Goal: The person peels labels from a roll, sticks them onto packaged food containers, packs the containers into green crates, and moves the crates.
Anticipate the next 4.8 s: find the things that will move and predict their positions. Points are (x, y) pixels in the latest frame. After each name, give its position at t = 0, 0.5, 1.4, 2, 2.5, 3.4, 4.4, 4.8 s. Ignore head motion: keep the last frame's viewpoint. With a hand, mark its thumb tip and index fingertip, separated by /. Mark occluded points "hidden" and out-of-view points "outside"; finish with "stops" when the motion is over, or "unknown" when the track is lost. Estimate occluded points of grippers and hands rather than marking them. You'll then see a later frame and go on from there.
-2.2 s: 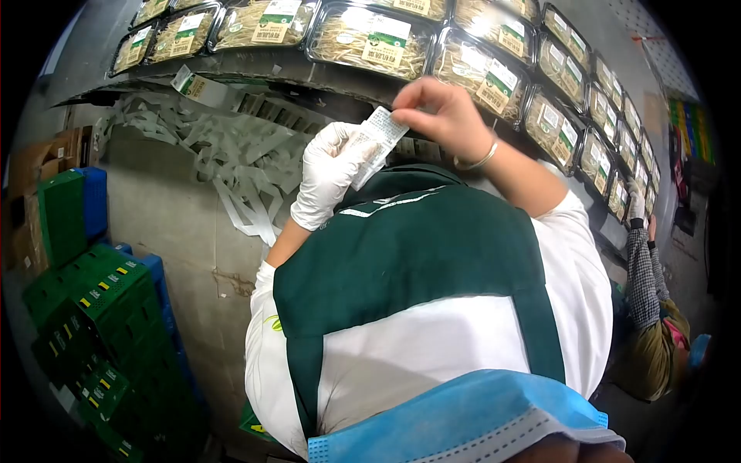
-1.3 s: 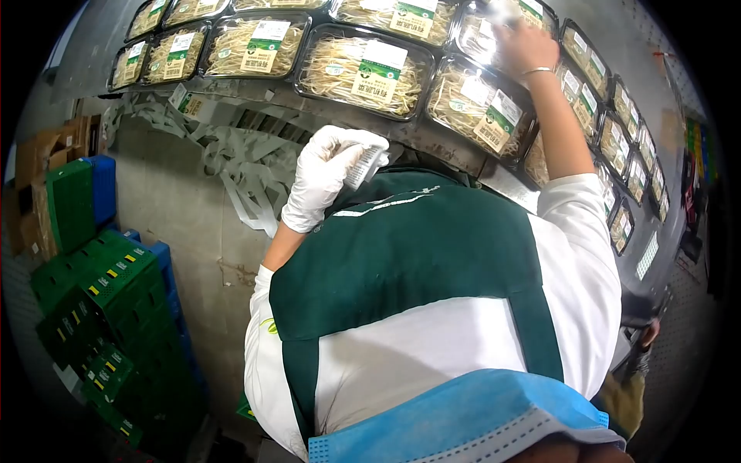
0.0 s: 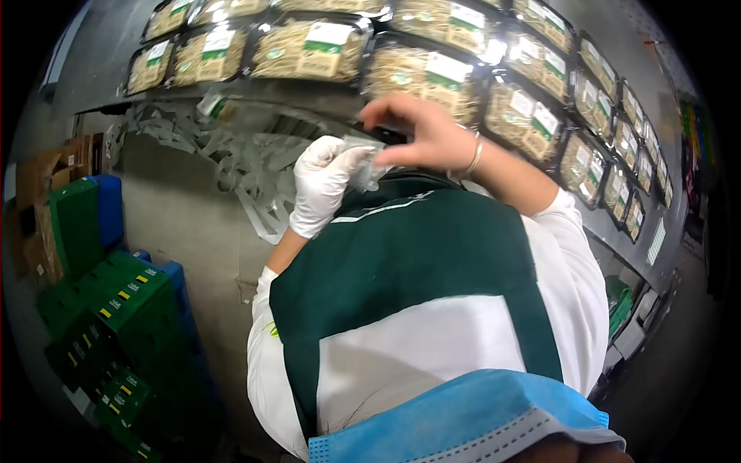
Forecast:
white label strip: (365, 166) (190, 207) (274, 142) (318, 144) (307, 158) (357, 99) (297, 135) (253, 145)
left hand: (359, 149)/(357, 151) (187, 195)/(190, 192) (278, 129)/(282, 127) (320, 143)/(327, 131) (307, 155)/(311, 147) (357, 117)/(365, 108) (295, 120)/(303, 112) (245, 135)/(250, 125)
right hand: (382, 164)/(368, 119) (387, 62)/(402, 57) outside (378, 64)/(394, 46) (395, 49)/(391, 49) (412, 42)/(392, 33) outside outside

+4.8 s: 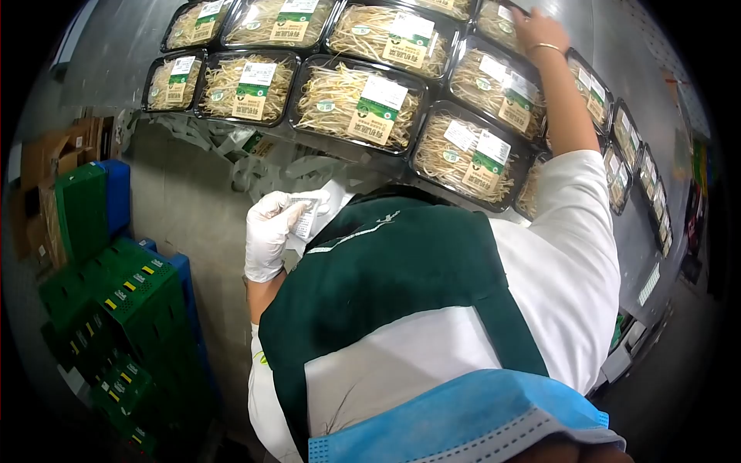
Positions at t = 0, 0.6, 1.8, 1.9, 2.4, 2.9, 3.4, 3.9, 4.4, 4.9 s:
white label strip: (307, 218) (211, 215) (183, 182) (186, 182) (193, 164) (195, 141) (178, 147) (146, 165) (131, 180) (142, 145)
left hand: (298, 206)/(303, 195) (208, 207)/(214, 209) (178, 175)/(181, 174) (183, 170)/(185, 173) (192, 157)/(199, 139) (199, 135)/(198, 129) (175, 139)/(178, 120) (147, 161)/(147, 157) (130, 167)/(133, 160) (143, 140)/(144, 135)
right hand: (511, 11)/(528, 15) (213, 214)/(210, 189) (193, 189)/(196, 158) (191, 179)/(197, 168) (361, 6)/(397, 4) (218, 85)/(219, 74) outside (164, 108)/(171, 100) (212, 84)/(232, 67) (228, 4)/outside

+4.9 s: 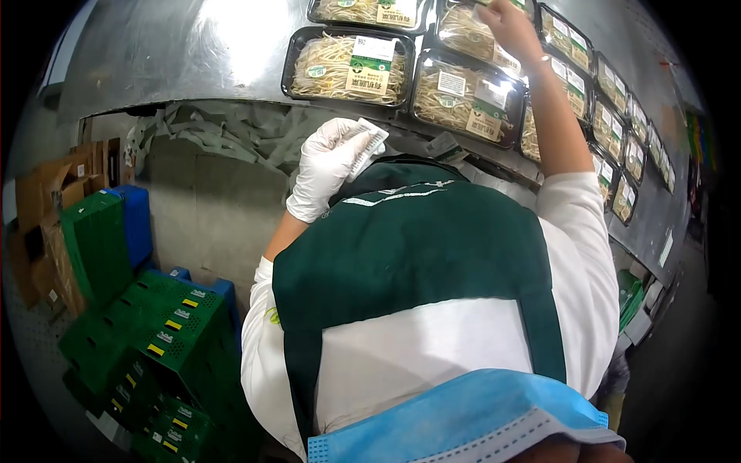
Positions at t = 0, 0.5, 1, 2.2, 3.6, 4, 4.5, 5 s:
white label strip: (367, 145) (380, 120) (346, 133) (230, 164) (239, 121) (231, 131) (247, 94) hidden
left hand: (371, 137)/(372, 130) (376, 110)/(378, 115) (337, 114)/(345, 110) (226, 150)/(228, 147) (238, 107)/(241, 105) (222, 110)/(228, 105) (239, 87)/(252, 85) (245, 97)/(259, 93)
right hand: (480, 10)/(485, 12) (400, 124)/(389, 78) outside (257, 129)/(264, 98) outside outside (383, 174)/(394, 156) (419, 275)/(435, 262)

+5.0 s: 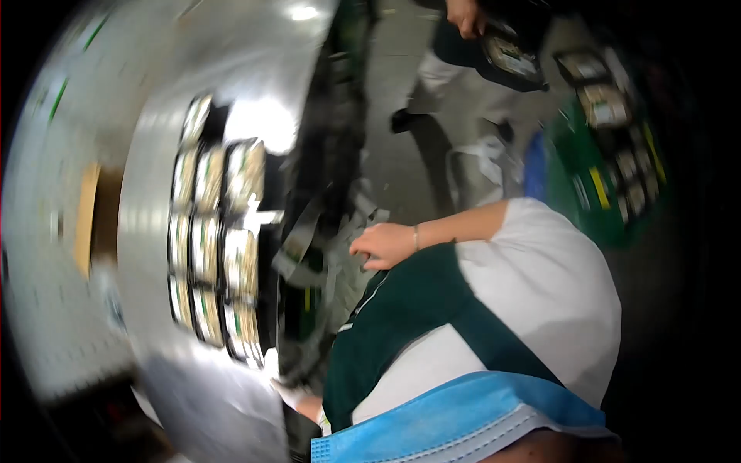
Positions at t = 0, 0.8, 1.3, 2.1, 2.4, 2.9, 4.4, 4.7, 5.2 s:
black tray of bean sprouts: (241, 260) (241, 260) (241, 260) (241, 260) (241, 260) (241, 260) (241, 260) (237, 265) (258, 269)
left hand: (270, 370)/(275, 361) (309, 258)/(290, 254) (244, 296)/(226, 293) (211, 366)/(200, 368) (205, 355)/(194, 351) (280, 375)/(261, 372) (228, 361)/(215, 367) (211, 348)/(213, 348) (215, 345)/(223, 340)
right hand: (369, 267)/(356, 254) (462, 234)/(461, 218) (399, 281)/(397, 263) (301, 392)/(284, 366) outside outside (371, 319)/(369, 313) (226, 245)/(229, 229) (207, 255)/(211, 244)

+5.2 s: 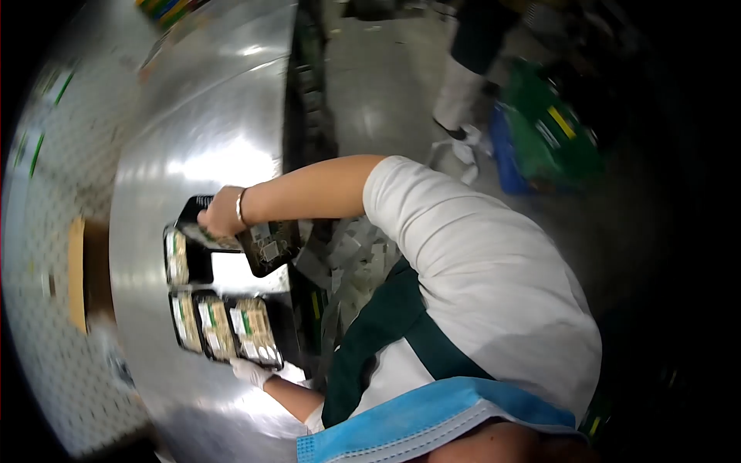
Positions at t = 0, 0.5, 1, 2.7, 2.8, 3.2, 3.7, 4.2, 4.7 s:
black tray of bean sprouts: (269, 243) (502, 189) (601, 128) hidden hidden hidden hidden hidden hidden
black tray of bean sprouts: (208, 226) (471, 142) (581, 97) hidden hidden hidden hidden hidden hidden
black tray of bean sprouts: (255, 332) (259, 331) (391, 243) hidden hidden hidden hidden hidden hidden
black tray of bean sprouts: (215, 328) (216, 325) (266, 245) hidden hidden hidden hidden hidden hidden
green plastic crate: (556, 116) (556, 116) (556, 116) (590, 142) (594, 144) (604, 138) (602, 143) (613, 156) (618, 181)
left hand: (230, 356)/(238, 350) (231, 358)/(235, 357) (290, 272)/(281, 280) (331, 324)/(321, 347) (417, 261)/(395, 275) (567, 176)/(560, 167) (595, 127)/(588, 116) (606, 141)/(601, 138) (635, 209)/(629, 207)
right hand: (216, 227)/(218, 218) (491, 139)/(498, 133) (585, 102)/(584, 104) (582, 157)/(585, 146) (593, 178)/(596, 171) (611, 166)/(600, 167) (609, 166)/(601, 165) (625, 187)/(624, 185) (641, 231)/(641, 234)

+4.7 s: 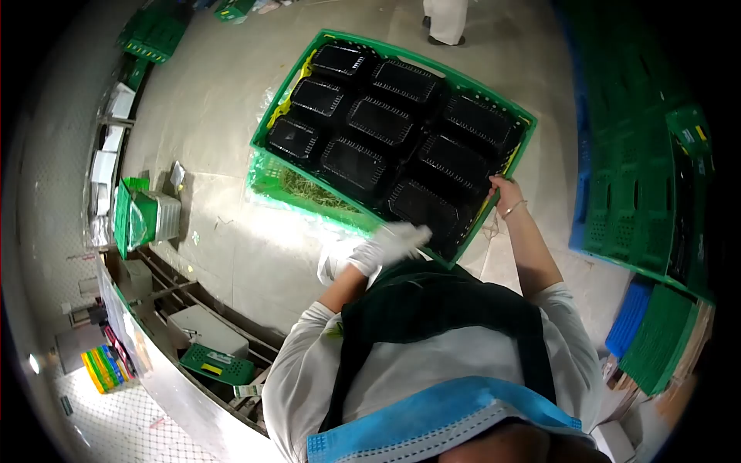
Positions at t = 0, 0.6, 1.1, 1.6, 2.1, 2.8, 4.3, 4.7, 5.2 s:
green plastic crate: (388, 139) (397, 122) (454, 161) (657, 215) hidden (694, 225) (686, 294) (686, 294) hidden
left hand: (425, 242)/(418, 241) (300, 71)/(294, 84) (310, 112)/(305, 126) (589, 93)/(584, 99) unknown
right hand: (488, 176)/(492, 176) (495, 182)/(494, 192) (541, 195)/(537, 200) (693, 283)/(689, 283) (679, 356)/(674, 361) (681, 330)/(678, 333) (487, 352)/(481, 355) (472, 359)/(466, 355) (455, 362)/(452, 355)

